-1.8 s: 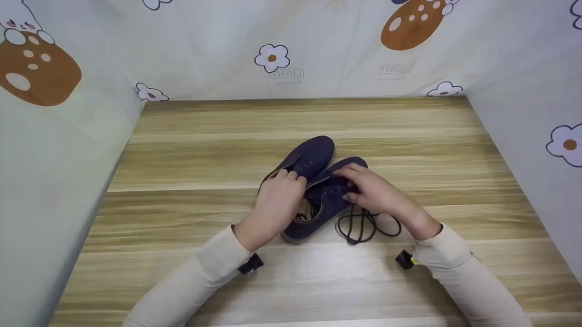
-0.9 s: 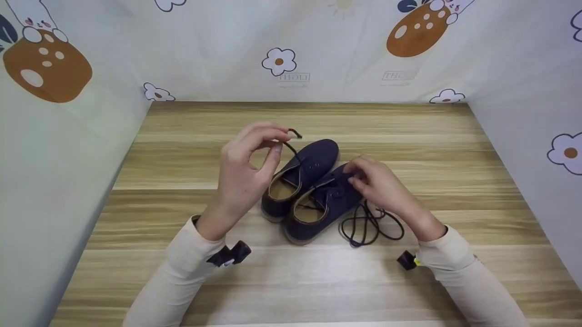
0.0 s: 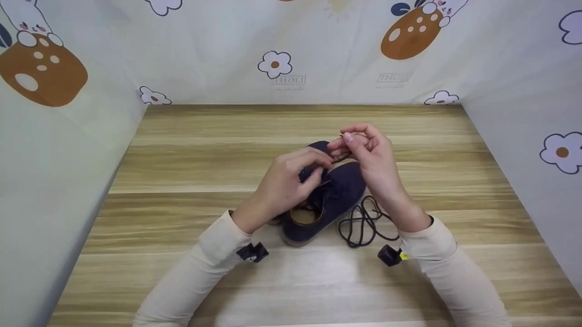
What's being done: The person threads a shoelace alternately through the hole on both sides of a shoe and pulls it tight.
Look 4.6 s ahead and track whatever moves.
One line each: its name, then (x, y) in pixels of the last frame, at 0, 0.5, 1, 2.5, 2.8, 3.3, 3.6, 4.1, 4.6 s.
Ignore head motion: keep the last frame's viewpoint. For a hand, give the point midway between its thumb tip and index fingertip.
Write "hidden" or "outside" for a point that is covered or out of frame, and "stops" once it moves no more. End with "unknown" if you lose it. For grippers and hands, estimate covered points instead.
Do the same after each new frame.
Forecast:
black shoelace: (336, 156) (325, 180) (321, 184) (307, 204) (306, 204) (312, 197) (330, 192) (315, 203) (331, 196)
left hand: (322, 169) (314, 186) (313, 182) (266, 187) (280, 196) (308, 186) (320, 199) (305, 212) (303, 225)
right hand: (339, 138) (328, 180) (322, 185) (334, 186) (335, 182) (318, 199) (306, 205) (325, 200) (374, 208)

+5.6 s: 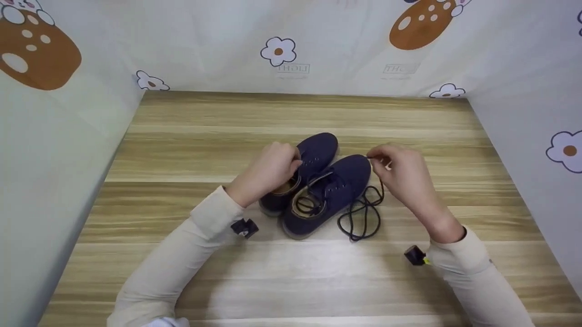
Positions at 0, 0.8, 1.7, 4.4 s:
left hand: (297, 164) (309, 154) (308, 154) unknown
right hand: (368, 159) (324, 163) (323, 165) (323, 159)

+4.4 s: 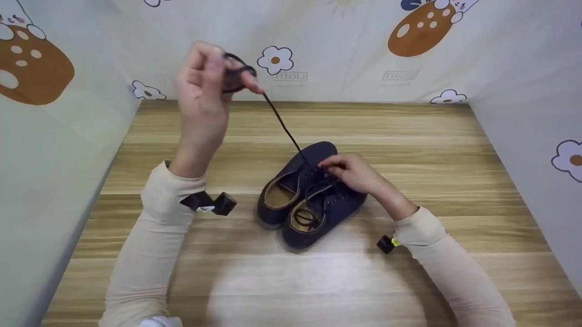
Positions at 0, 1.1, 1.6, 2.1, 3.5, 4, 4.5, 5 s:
black shoelace: hidden (293, 157) (306, 162) (283, 172) (282, 145) (207, 118) (251, 162) (272, 164)
right hand: (322, 169) (313, 146) (312, 154) (302, 162) (316, 159) (312, 168) (322, 164) (337, 144)

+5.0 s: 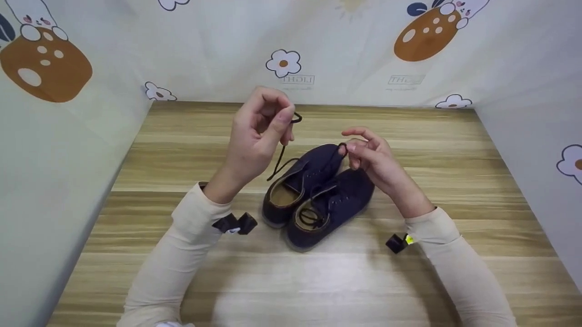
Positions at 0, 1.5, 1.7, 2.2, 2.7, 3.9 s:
black shoelace: (280, 162) (308, 166) (310, 166) (311, 167) (318, 167) (292, 168)
left hand: (287, 113) (302, 169) (304, 171) (306, 171) (317, 169) (271, 183)
right hand: (343, 144) (315, 172) stops

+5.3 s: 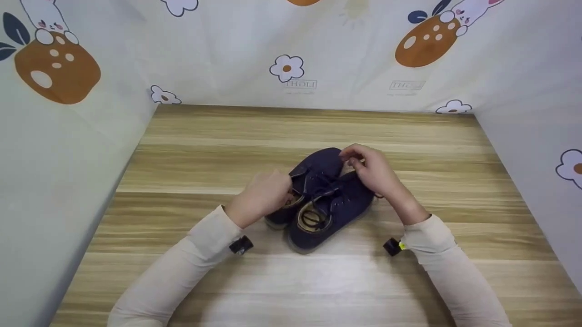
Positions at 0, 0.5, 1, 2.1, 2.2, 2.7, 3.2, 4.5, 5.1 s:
black shoelace: (305, 182) (351, 175) (352, 161) (359, 190) (359, 191) (346, 158) (316, 163) (308, 165) (306, 165)
navy blue shoe: (306, 180) (311, 178) (304, 183) (304, 183) (304, 183) (304, 185) (298, 185) stops
left hand: (284, 200) (292, 199) (274, 194) (289, 184) (290, 184) (298, 175) (295, 167) stops
right hand: (341, 162) (354, 179) (357, 160) (334, 178) (334, 178) (336, 153) (314, 161) (309, 166) (304, 167)

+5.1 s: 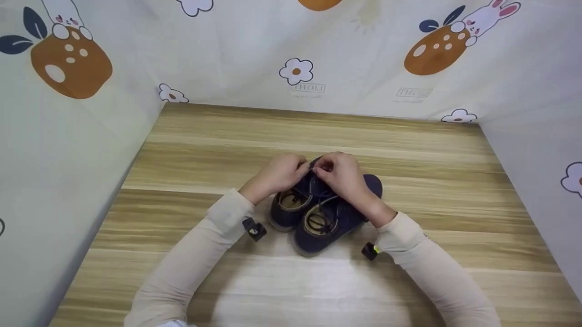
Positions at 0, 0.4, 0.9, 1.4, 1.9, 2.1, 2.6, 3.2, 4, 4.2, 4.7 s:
black shoelace: (313, 168) (309, 167) (299, 169) (306, 163) (307, 167) (307, 162) stops
left hand: (303, 171) (301, 162) (287, 164) (292, 167) (296, 172) (303, 184) (299, 193) (297, 192) (284, 197) (291, 193) (304, 183)
right hand: (311, 170) (324, 161) (337, 172) (330, 176) (328, 177) (328, 178) (329, 179) (325, 173) (313, 179) stops

